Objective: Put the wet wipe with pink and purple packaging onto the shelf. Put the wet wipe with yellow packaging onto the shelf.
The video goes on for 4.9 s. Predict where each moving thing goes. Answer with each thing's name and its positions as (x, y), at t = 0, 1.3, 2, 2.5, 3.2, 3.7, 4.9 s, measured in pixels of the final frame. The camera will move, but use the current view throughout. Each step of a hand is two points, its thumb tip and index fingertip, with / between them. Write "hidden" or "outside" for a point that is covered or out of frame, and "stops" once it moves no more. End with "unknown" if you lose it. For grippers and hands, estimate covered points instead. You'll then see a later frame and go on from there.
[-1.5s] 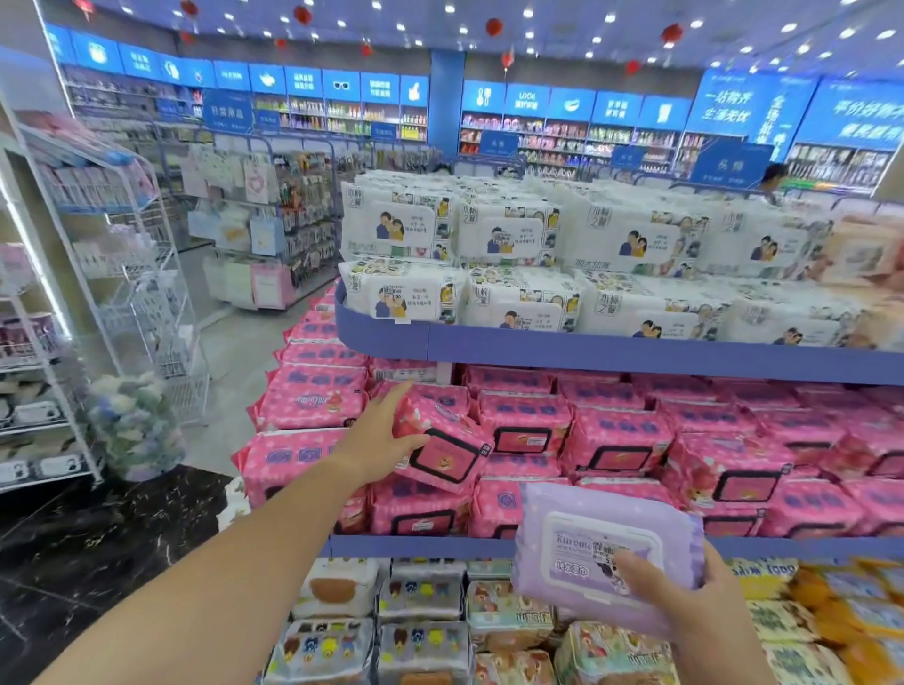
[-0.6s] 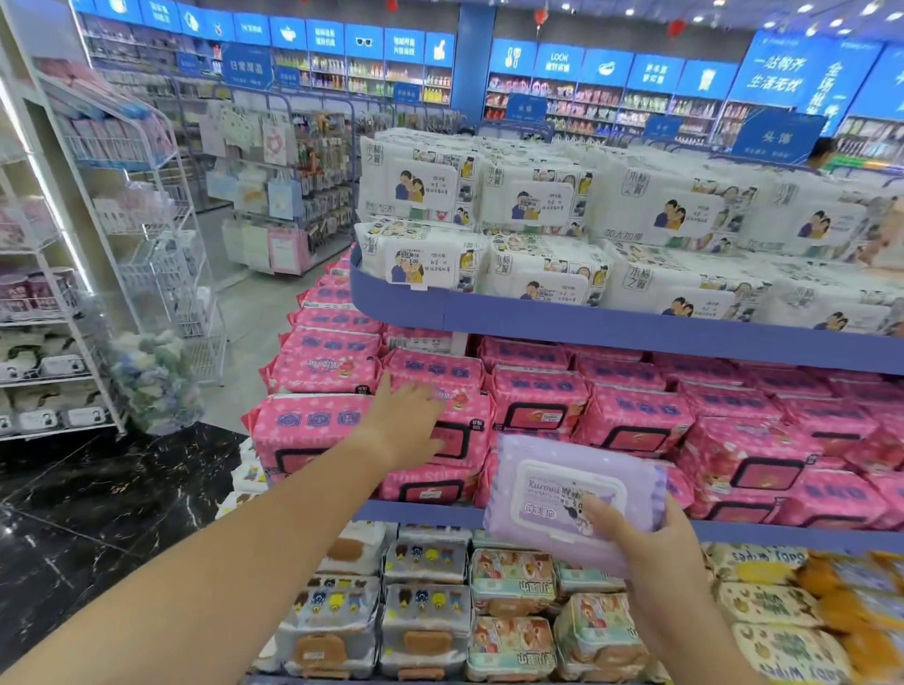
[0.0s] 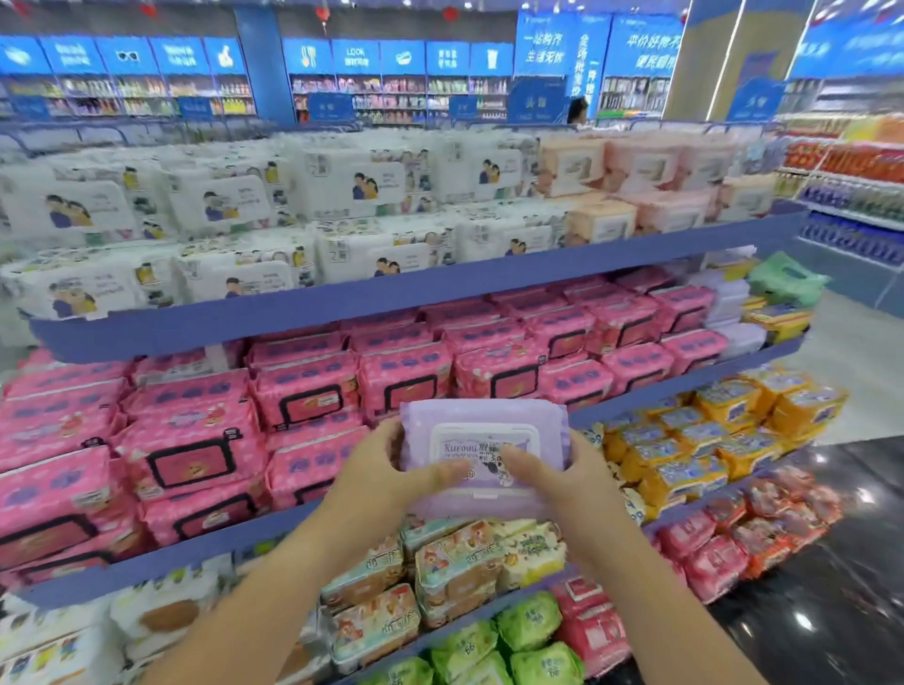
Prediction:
purple wet wipe pack: (484, 456) (805, 301) (751, 307) stops
left hand: (467, 466)/(449, 424) (814, 299)/(777, 290) (763, 314)/(742, 296) (781, 305)/(742, 311) (713, 497)/(656, 514) outside outside
right hand: (503, 459)/(510, 437) (824, 292)/(812, 291) (766, 314)/(755, 304) (803, 293)/(786, 301) (716, 429)/(686, 423) (515, 651)/(489, 631) outside

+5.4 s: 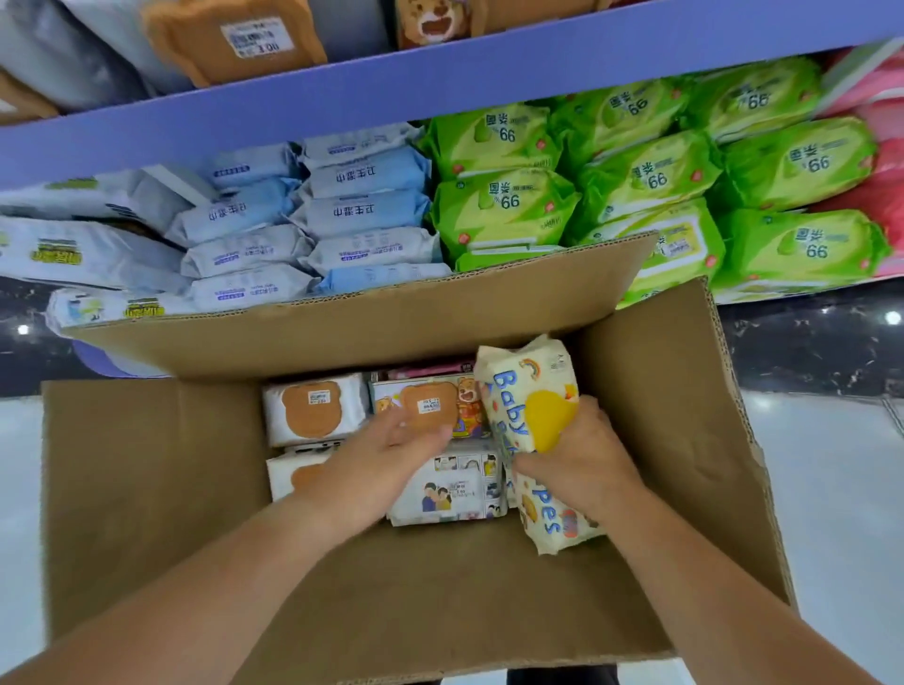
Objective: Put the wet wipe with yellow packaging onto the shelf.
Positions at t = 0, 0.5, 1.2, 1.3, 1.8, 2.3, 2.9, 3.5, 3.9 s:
yellow Baby Wipes pack: (542, 438) (371, 496) (282, 445) (283, 447) (306, 458) hidden hidden hidden hidden
yellow Baby Wipes pack: (505, 416) (505, 416) (516, 419) (522, 416) (536, 417) hidden hidden hidden hidden
left hand: (462, 416)/(426, 402) (373, 491)/(353, 418) (246, 474)/(265, 396) (239, 474)/(266, 398) (264, 486)/(291, 398) unknown
right hand: (508, 460)/(561, 409) (444, 501)/(479, 389) (517, 434)/(521, 446) (524, 431)/(528, 439) (539, 419)/(558, 434) outside/(875, 602) unknown

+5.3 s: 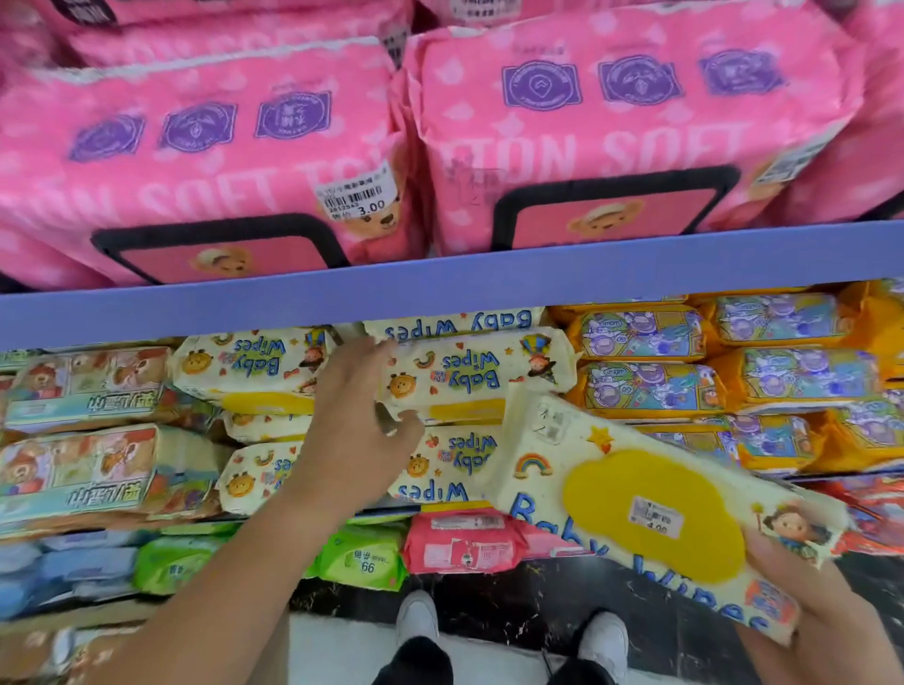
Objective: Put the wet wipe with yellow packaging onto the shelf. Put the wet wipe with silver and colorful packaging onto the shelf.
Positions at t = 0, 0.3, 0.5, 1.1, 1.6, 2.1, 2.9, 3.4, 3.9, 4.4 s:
yellow Baby Wipes pack: (664, 516) (529, 500) (486, 473) (476, 459) (465, 455) stops
left hand: (425, 428)/(411, 358) (452, 559)/(435, 469) (426, 541)/(405, 459) (428, 504)/(373, 400) (429, 396)/(398, 339) (423, 373)/(406, 343) (192, 553)/(248, 497) unknown
right hand: (711, 554)/(680, 483) (606, 566)/(593, 447) (530, 535)/(543, 426) (516, 493)/(557, 396) (467, 403)/(529, 340) (487, 401)/(523, 345) (522, 550)/(522, 484) unknown

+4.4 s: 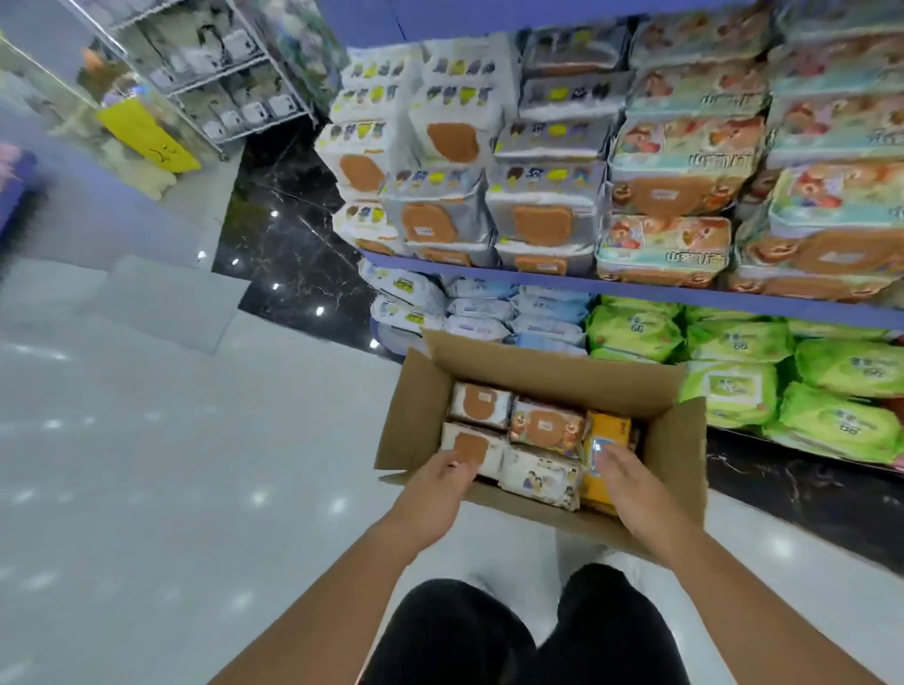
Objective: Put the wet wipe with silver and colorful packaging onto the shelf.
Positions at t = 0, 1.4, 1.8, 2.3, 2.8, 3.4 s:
silver wet wipe pack with bear lid: (480, 404) (494, 405) (492, 406) (443, 344) (299, 142) hidden
colorful cartoon bear wet wipe pack: (547, 427) (559, 430) (559, 433) (559, 411) (609, 238) hidden
left hand: (470, 454)/(465, 446) (495, 403)/(482, 410) (493, 404)/(480, 408) (426, 341)/(432, 335) (196, 114)/(335, 147) unknown
right hand: (596, 445)/(599, 439) (559, 428)/(581, 435) (566, 433)/(576, 432) (592, 422)/(597, 418) (774, 268)/(773, 277) unknown

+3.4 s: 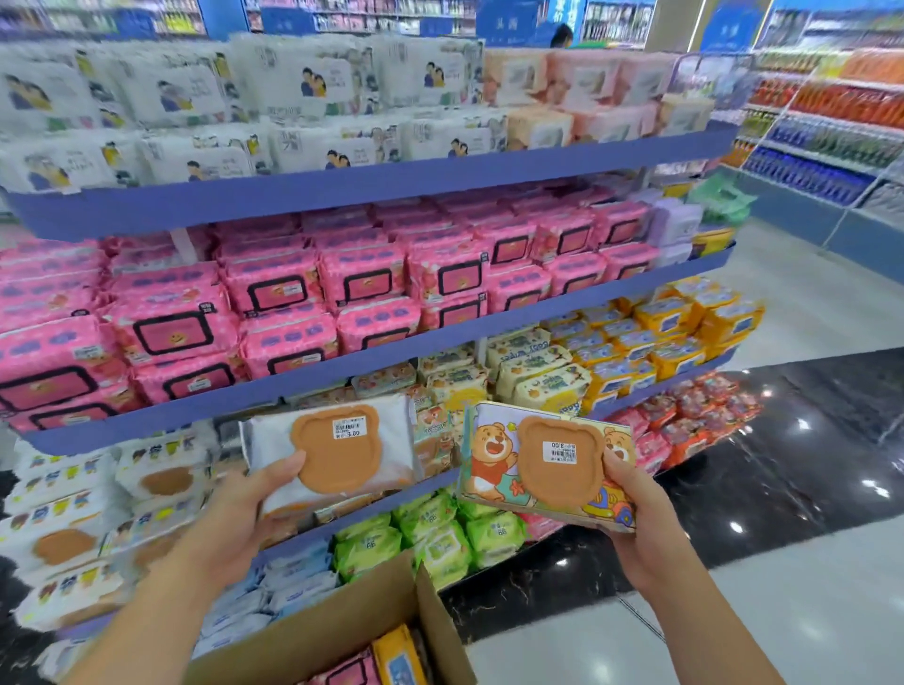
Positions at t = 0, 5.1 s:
colorful cartoon bear wet wipe pack: (548, 463) (342, 472)
right hand: (603, 458)/(577, 449) (354, 496)/(345, 450)

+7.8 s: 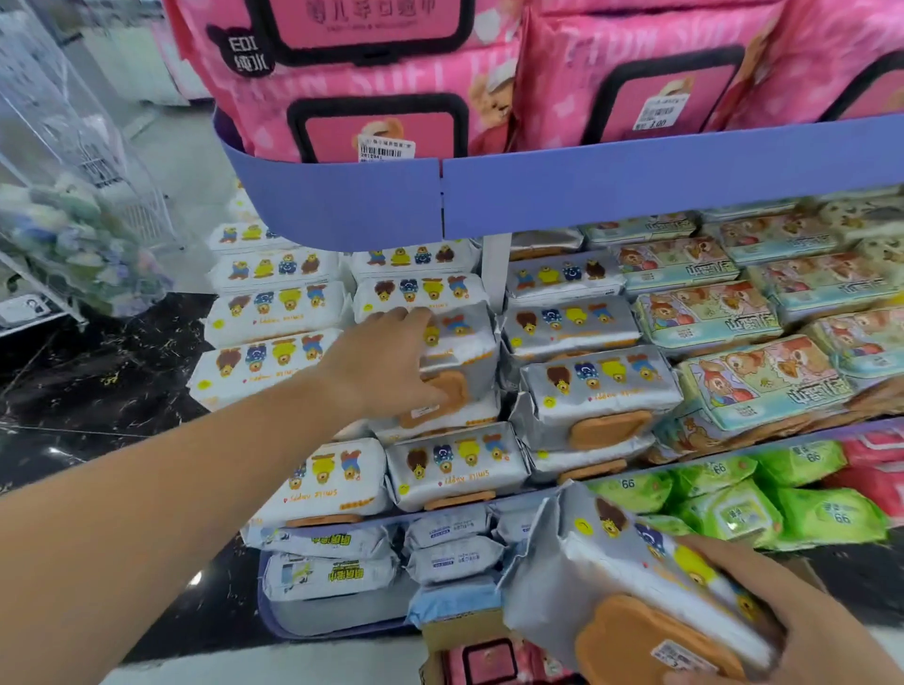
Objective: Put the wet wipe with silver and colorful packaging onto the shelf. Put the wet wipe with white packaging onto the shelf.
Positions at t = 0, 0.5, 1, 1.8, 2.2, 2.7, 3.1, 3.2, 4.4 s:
silver wet wipe pack with bear lid: hidden (541, 525) (435, 438) (448, 433) (450, 433) (450, 433) (450, 433) (450, 433) hidden
left hand: (452, 398)/(438, 320) (428, 355)/(430, 313) (409, 493)/(377, 384) (422, 466)/(394, 400) (392, 404)/(370, 393) (478, 600)/(455, 568) outside outside outside

